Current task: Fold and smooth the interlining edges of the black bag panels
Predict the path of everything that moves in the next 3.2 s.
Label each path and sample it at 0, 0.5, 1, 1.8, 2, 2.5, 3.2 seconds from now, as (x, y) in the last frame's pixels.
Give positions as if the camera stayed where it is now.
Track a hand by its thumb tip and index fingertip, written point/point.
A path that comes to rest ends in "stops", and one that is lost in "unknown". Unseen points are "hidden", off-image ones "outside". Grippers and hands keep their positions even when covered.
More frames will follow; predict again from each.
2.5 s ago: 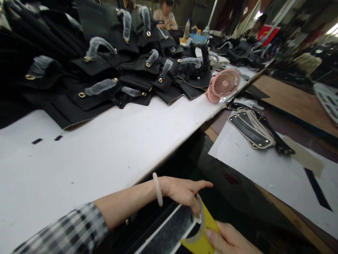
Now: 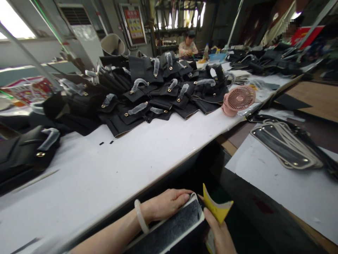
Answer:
yellow plastic scraper: (217, 213) (207, 196) (200, 183) (204, 191) (205, 192) (206, 197) (208, 215)
left hand: (194, 196)/(199, 195) (192, 196)/(198, 197) (191, 198)/(191, 209) (188, 197)/(194, 187) (189, 197)/(192, 198) (190, 197)/(191, 203) (189, 200)/(193, 212)

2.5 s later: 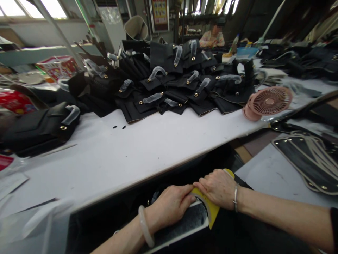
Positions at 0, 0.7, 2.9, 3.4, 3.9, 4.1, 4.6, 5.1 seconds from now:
yellow plastic scraper: (211, 200) (211, 219) hidden (127, 217) (114, 222) (115, 220) (123, 216) (127, 221)
left hand: (195, 197)/(195, 203) (195, 200)/(196, 212) (123, 238)/(134, 213) (111, 242)/(118, 220) (107, 246)/(100, 222) (105, 246)/(110, 221) (107, 250)/(115, 247) (107, 250)/(115, 251)
right hand: (195, 183)/(205, 189) (197, 193)/(207, 203) unknown

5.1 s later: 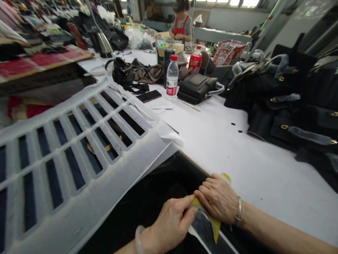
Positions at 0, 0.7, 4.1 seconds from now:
yellow plastic scraper: (212, 210) (220, 233) hidden
left hand: (197, 209)/(197, 216) (201, 208)/(208, 205) (198, 175)/(209, 187)
right hand: (197, 192)/(203, 200) (208, 205)/(215, 220) unknown

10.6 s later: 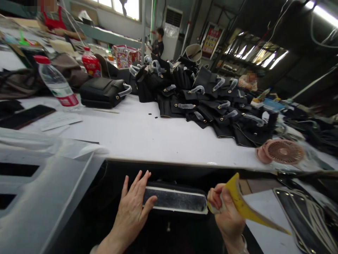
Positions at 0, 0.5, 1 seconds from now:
yellow plastic scraper: (243, 205) (237, 186) hidden
left hand: (155, 195)/(151, 174) (154, 195)/(152, 175) (135, 178)/(141, 170)
right hand: (225, 188)/(217, 191) (226, 174)/(218, 181) unknown

